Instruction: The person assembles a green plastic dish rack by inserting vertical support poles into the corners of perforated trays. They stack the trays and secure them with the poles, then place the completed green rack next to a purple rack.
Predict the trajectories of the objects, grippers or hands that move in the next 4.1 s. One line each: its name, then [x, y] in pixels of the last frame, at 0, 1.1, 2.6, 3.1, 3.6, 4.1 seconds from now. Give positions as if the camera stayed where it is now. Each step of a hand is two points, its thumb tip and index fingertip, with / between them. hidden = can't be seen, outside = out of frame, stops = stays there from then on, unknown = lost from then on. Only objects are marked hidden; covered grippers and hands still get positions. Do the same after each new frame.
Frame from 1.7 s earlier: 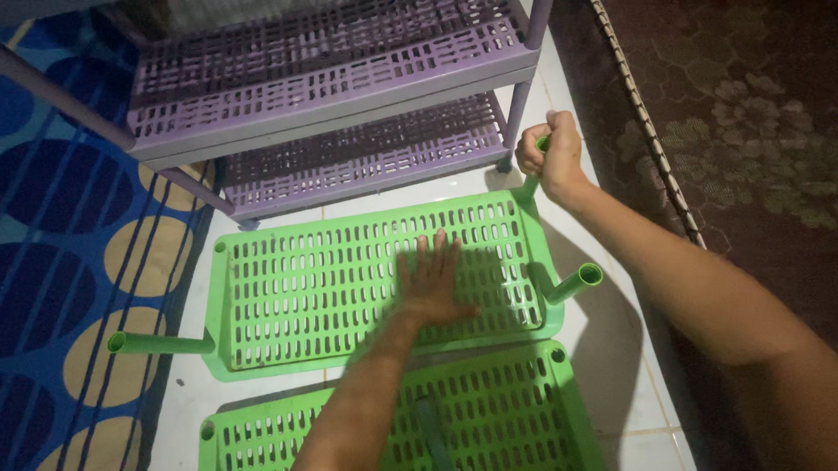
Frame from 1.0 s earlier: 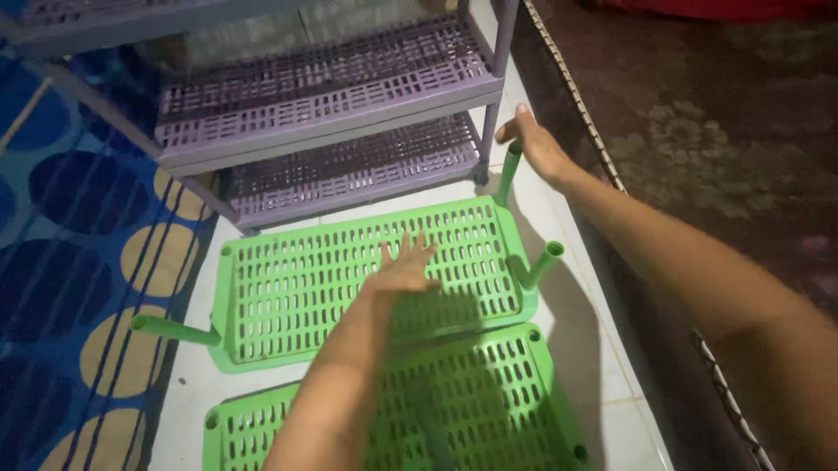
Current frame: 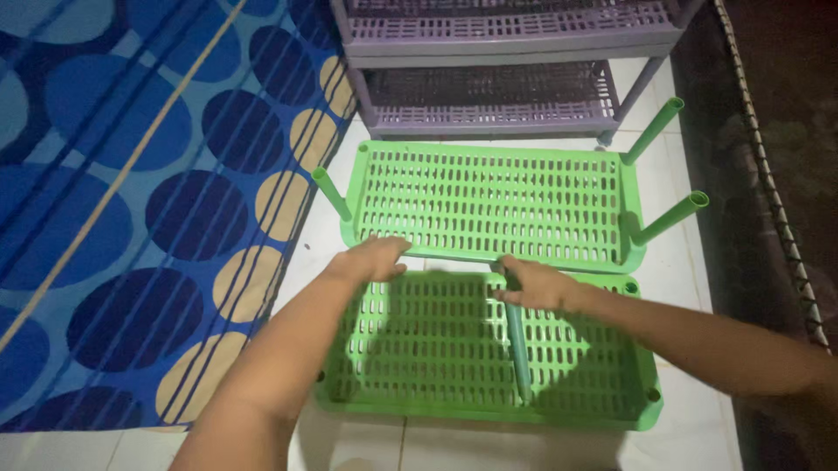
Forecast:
green plastic support pole: [517, 343] [412, 127] [329, 132] [338, 140] [341, 135] hidden
left hand: [402, 269]/[407, 247] [400, 243]/[399, 215] [406, 216]/[374, 188] [415, 203]/[381, 165] [412, 224]/[377, 182] [415, 218]/[389, 176]
right hand: [495, 295]/[502, 271] [430, 54]/[414, 63] [311, 79]/[331, 110] [333, 71]/[329, 109] [318, 80]/[336, 113] [351, 80]/[336, 117]

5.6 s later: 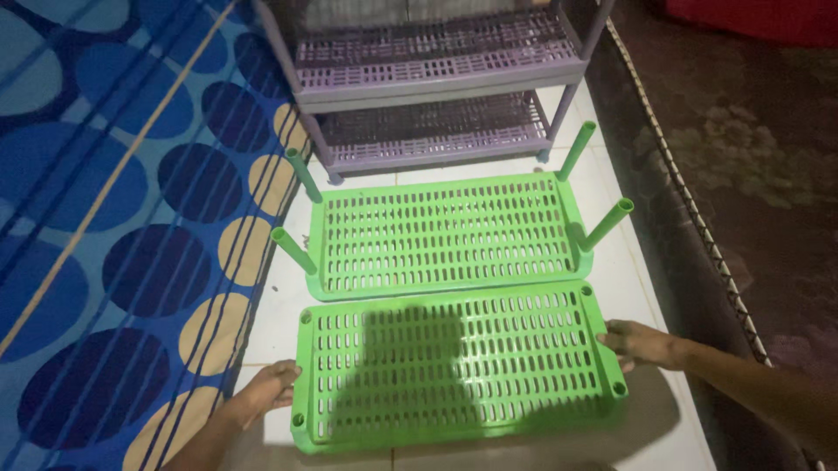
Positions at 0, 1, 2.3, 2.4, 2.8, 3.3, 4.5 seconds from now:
green perforated plastic tray: [454, 364] [437, 152] [423, 152] [424, 152] [424, 160] [420, 151] [433, 157]
left hand: [298, 370]/[302, 368] [191, 175]/[216, 182] [199, 175]/[216, 179] [197, 174]/[212, 178] [199, 176]/[216, 181] [195, 171]/[210, 157] [202, 177]/[194, 175]
right hand: [596, 335]/[603, 328] [627, 98]/[603, 118] [581, 107]/[564, 125] [581, 108]/[567, 126] [582, 111]/[567, 130] [577, 110]/[559, 126] [609, 180]/[588, 173]

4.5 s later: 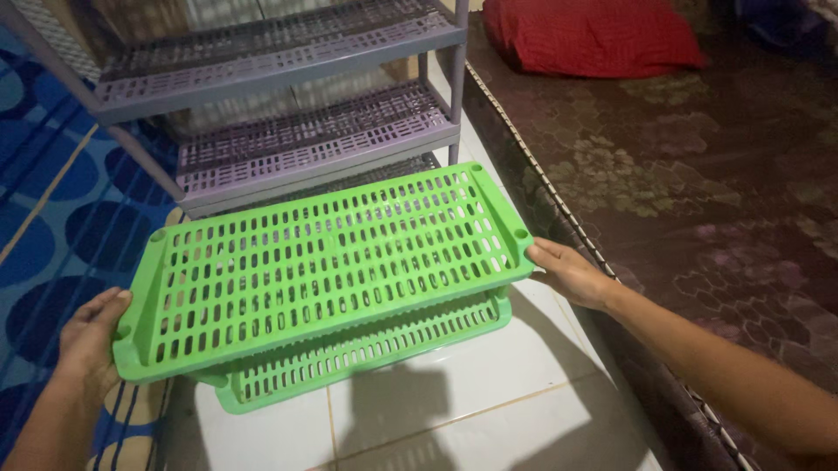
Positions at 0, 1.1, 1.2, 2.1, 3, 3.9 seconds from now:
green perforated plastic tray: [327, 268] [353, 265] [362, 262] [367, 249] [277, 262] [279, 273]
left hand: [127, 295]/[122, 292] [161, 289]/[160, 285] [165, 292]/[164, 286] [148, 333]/[185, 323] [210, 334]/[203, 310] [216, 352]/[218, 332]
right hand: [528, 253]/[515, 243] [542, 244]/[525, 250] [553, 246]/[536, 252] [520, 255]/[528, 238] [171, 389]/[84, 346] [203, 399]/[119, 368]

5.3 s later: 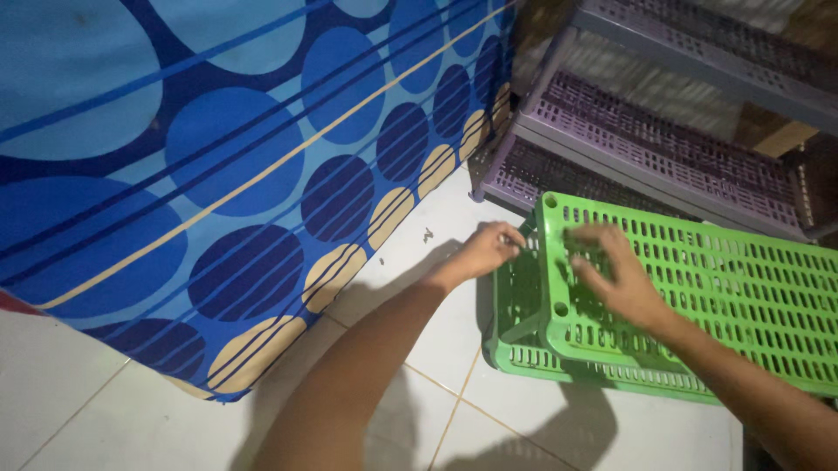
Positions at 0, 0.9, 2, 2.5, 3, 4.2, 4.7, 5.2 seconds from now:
green perforated plastic tray: [714, 301] [734, 314] [645, 252] [688, 218] [688, 216] [683, 220] [627, 202] [623, 210]
left hand: [520, 252]/[525, 241] [579, 262]/[554, 211] [541, 163]/[557, 135] [795, 338]/[823, 323] [762, 333]/[807, 313] [742, 332]/[772, 308] [568, 133]/[572, 105] [452, 108]/[439, 96]
right hand: [578, 263]/[574, 238] [577, 228]/[573, 199] [770, 356]/[763, 331] [743, 331]/[738, 311] [714, 318]/[706, 299] [731, 241]/[728, 230] [741, 224]/[739, 219] [780, 245]/[799, 230]

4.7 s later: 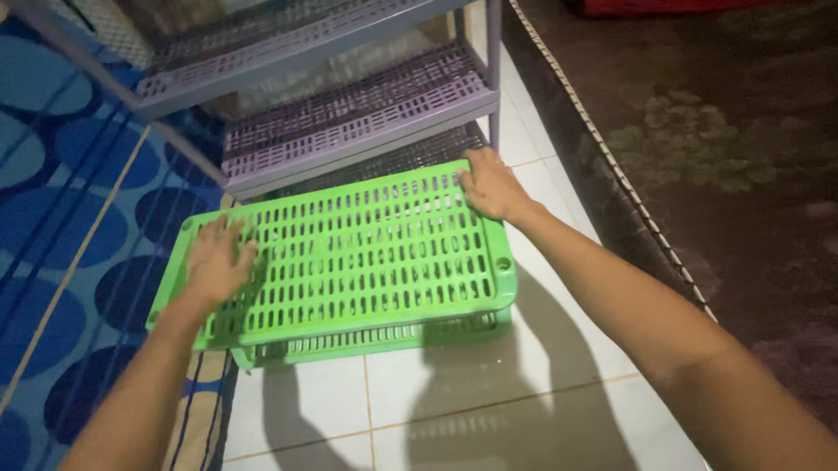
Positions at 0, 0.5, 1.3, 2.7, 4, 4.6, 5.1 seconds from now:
green perforated plastic tray: [343, 255] [330, 278] [366, 235] [346, 196] [21, 67] [21, 67] hidden
left hand: [254, 245]/[241, 219] [156, 313]/[154, 300] [219, 277]/[214, 256] [234, 242]/[204, 211] outside outside unknown
right hand: [460, 174]/[467, 160] [476, 188]/[492, 150] [541, 161]/[550, 123] [506, 139]/[517, 105] outside unknown

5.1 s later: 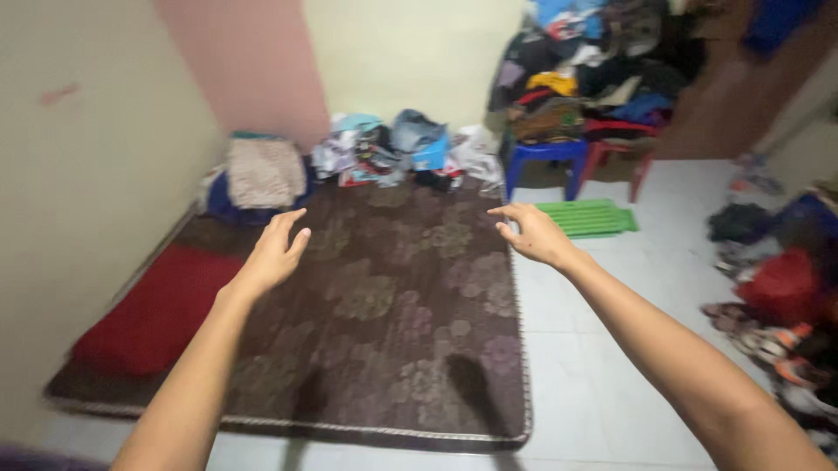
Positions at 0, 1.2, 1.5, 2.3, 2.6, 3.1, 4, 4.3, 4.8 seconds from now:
green plastic support pole: hidden [645, 214] [645, 214] [645, 214] [645, 214] [645, 214] [645, 214] [645, 214] [632, 202]
left hand: [308, 234]/[300, 209] [603, 112]/[601, 103] [632, 76]/[629, 70] [647, 55]/[641, 53] [624, 65]/[618, 63] [590, 104]/[586, 102] [517, 217]/[513, 212] [506, 233]/[501, 221] [511, 233]/[502, 223]
right hand: [499, 229]/[491, 213] [814, 153]/[807, 146] [821, 114]/[815, 109] [804, 57]/[795, 56] [768, 60]/[761, 59] [707, 110]/[702, 111] [643, 223]/[642, 224] [645, 234]/[645, 230] [634, 213]/[638, 205]

